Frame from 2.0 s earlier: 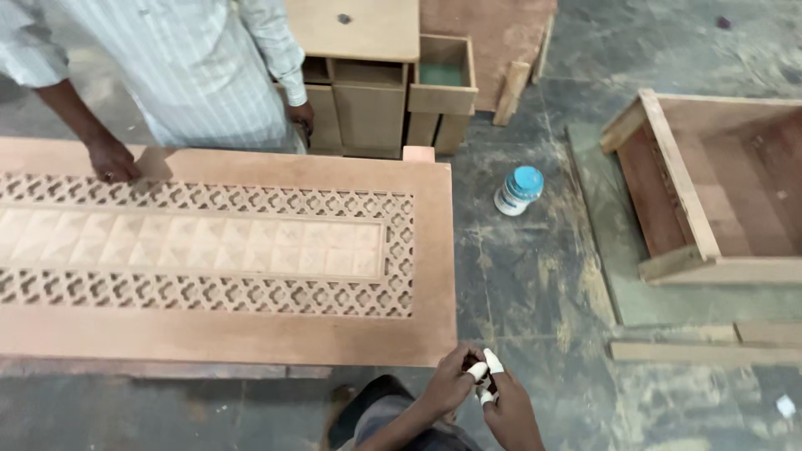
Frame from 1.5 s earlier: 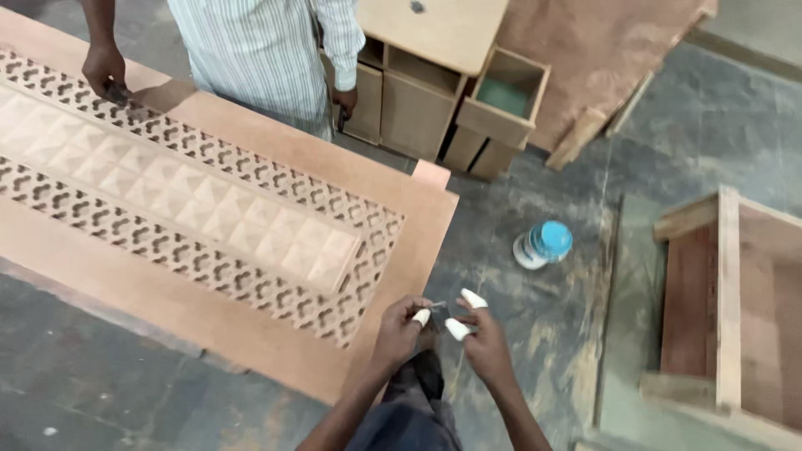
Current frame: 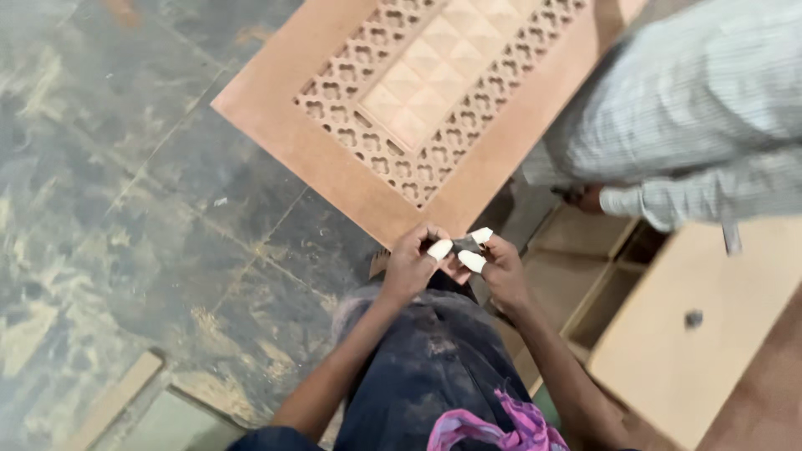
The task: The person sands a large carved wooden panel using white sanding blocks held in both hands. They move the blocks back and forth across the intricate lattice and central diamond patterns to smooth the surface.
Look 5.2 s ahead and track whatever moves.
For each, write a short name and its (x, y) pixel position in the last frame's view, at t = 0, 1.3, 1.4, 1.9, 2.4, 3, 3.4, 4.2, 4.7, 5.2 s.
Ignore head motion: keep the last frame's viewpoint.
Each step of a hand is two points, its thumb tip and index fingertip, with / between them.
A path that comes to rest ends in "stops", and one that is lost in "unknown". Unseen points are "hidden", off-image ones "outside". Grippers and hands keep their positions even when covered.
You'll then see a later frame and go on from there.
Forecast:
small dark folded sandpaper piece: (464, 244) (443, 170) (442, 179) (432, 183) (426, 189) (419, 188) (459, 151) (457, 156) (458, 158) hidden
left hand: (447, 247)/(448, 245) (391, 188)/(367, 184) (392, 191)/(366, 184) (398, 189)/(369, 187) stops
right hand: (466, 255)/(460, 248) (462, 175)/(444, 172) (459, 174)/(438, 169) (458, 186)/(440, 184) (450, 198)/(435, 195) (448, 196)/(433, 195) (479, 154)/(462, 155) (479, 156)/(456, 158) (467, 162)/(461, 159) (504, 123)/(491, 124)

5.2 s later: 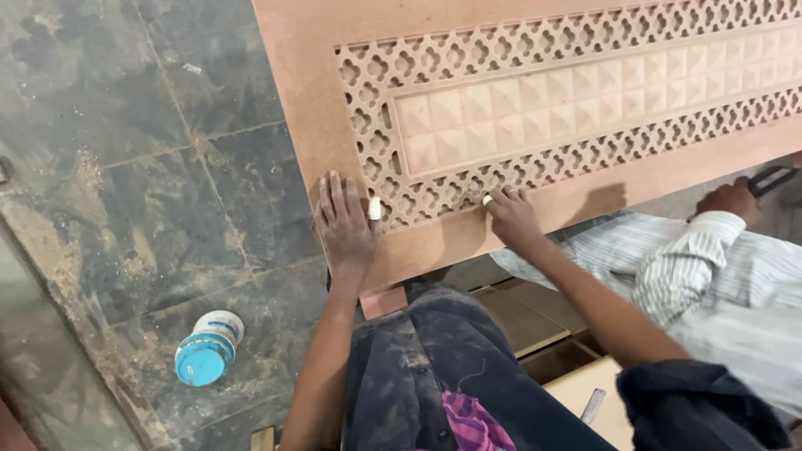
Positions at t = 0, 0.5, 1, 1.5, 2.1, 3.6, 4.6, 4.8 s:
small dark folded sandpaper piece: hidden hidden hidden hidden (495, 191) (526, 187) hidden hidden
left hand: (374, 205)/(347, 181) (377, 206)/(351, 180) (378, 204)/(354, 180) (475, 230)/(464, 205) (480, 226)/(475, 196) (534, 186)/(533, 178) (525, 195)/(522, 182) (528, 202)/(524, 193)
right hand: (499, 209)/(488, 202) (503, 209)/(487, 198) (485, 219)/(481, 206) (540, 202)/(535, 191) (516, 210)/(509, 197) (549, 215)/(545, 195) (577, 172)/(592, 154) (578, 175)/(593, 158)

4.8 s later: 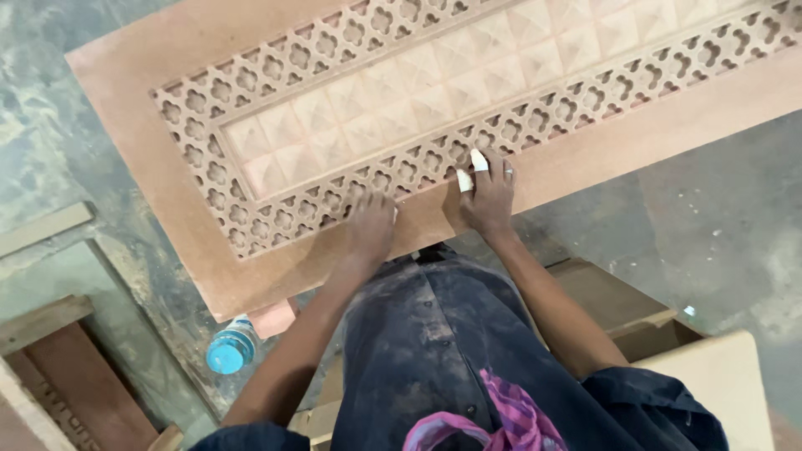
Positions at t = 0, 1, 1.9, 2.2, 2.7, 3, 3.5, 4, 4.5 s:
left hand: (405, 213)/(401, 204) (424, 204)/(427, 191) (423, 200)/(426, 184) (414, 189)/(419, 179) (454, 184)/(456, 170) (447, 191)/(458, 174) (439, 193)/(446, 175) stops
right hand: (461, 176)/(474, 153) (465, 183)/(478, 160) (464, 179)/(477, 159) (463, 178)/(483, 153) (486, 167)/(514, 146) (486, 165)/(513, 147) (485, 169)/(514, 147) (485, 169)/(513, 147) (484, 170)/(506, 149)

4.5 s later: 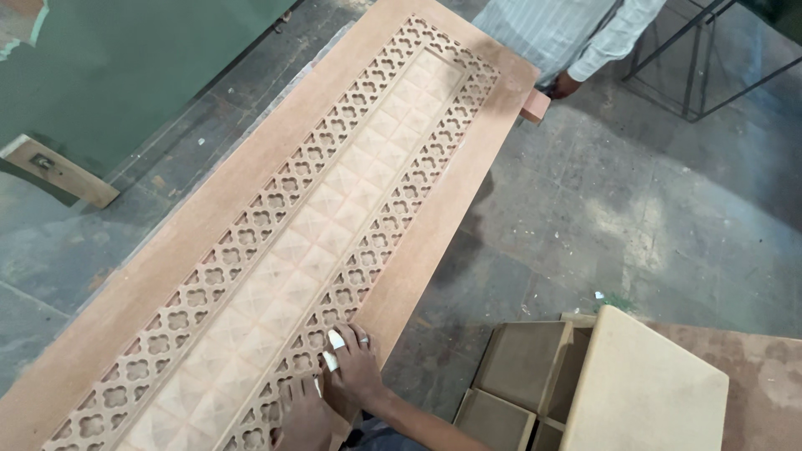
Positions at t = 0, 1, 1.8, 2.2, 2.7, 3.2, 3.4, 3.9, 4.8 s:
small dark folded sandpaper piece: hidden (198, 429) outside outside (264, 418) (254, 433) (262, 438) (266, 433) (273, 409)
small gray sandpaper scrap: hidden outside (300, 448) (125, 270) hidden hidden hidden hidden hidden
left hand: (316, 401)/(308, 378) (207, 441)/(201, 427) outside outside/(229, 447) (303, 396)/(296, 390) (302, 406)/(298, 400) (308, 411)/(304, 402) (301, 414)/(296, 405) (312, 396)/(309, 384)
right hand: (328, 361)/(333, 334) (354, 338)/(350, 329) (295, 426)/(282, 422) (134, 283)/(123, 258) (353, 325)/(360, 303) stops

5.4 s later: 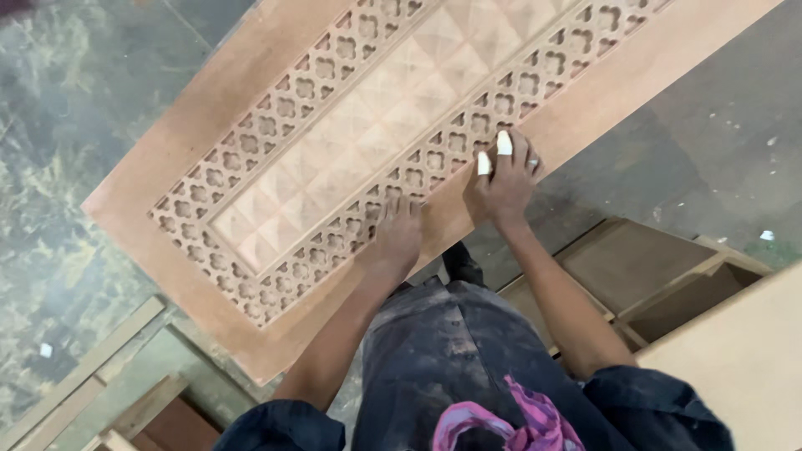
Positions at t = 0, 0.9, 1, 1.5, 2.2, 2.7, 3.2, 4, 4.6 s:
small dark folded sandpaper piece: (376, 215) (355, 210) (352, 209) (338, 205) (398, 230) (440, 180) (435, 181) (429, 183) (422, 186)
left hand: (415, 221)/(415, 202) (414, 218)/(416, 208) (414, 218)/(416, 205) (347, 219)/(345, 204) (401, 240)/(385, 207) (400, 221)/(388, 212) (400, 241)/(383, 236) (399, 227)/(382, 217) (403, 219)/(381, 207)
right hand: (481, 160)/(501, 135) (479, 160)/(499, 137) (478, 163)/(498, 140) (412, 196)/(412, 169) (414, 227)/(406, 222) (450, 180)/(432, 168) (454, 181)/(436, 179) (445, 187)/(428, 177) (447, 183)/(430, 178)

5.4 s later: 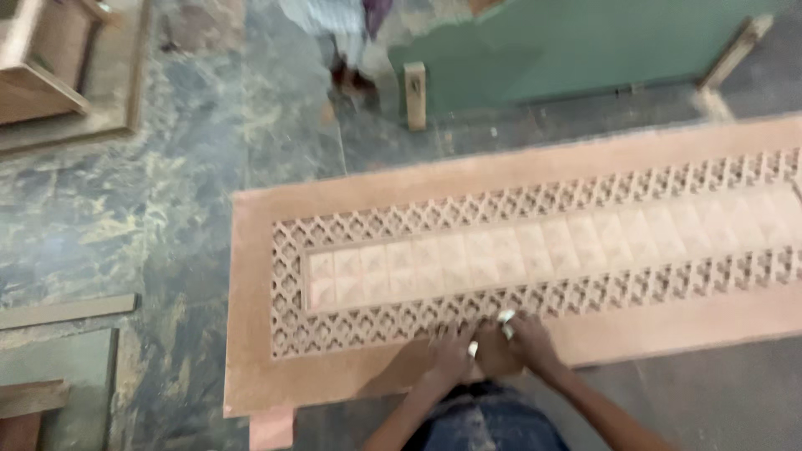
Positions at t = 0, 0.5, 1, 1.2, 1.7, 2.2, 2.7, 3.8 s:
small dark folded sandpaper piece: (495, 319) (511, 317) (503, 324) (499, 320) (499, 318) (540, 314) (528, 316) (521, 291)
right hand: (506, 330)/(504, 321) (518, 324)/(515, 316) (513, 334)/(503, 322) (514, 332)/(502, 318) (513, 324)/(507, 316) (543, 323)/(539, 317) (536, 327)/(527, 318) (521, 299)/(520, 286)

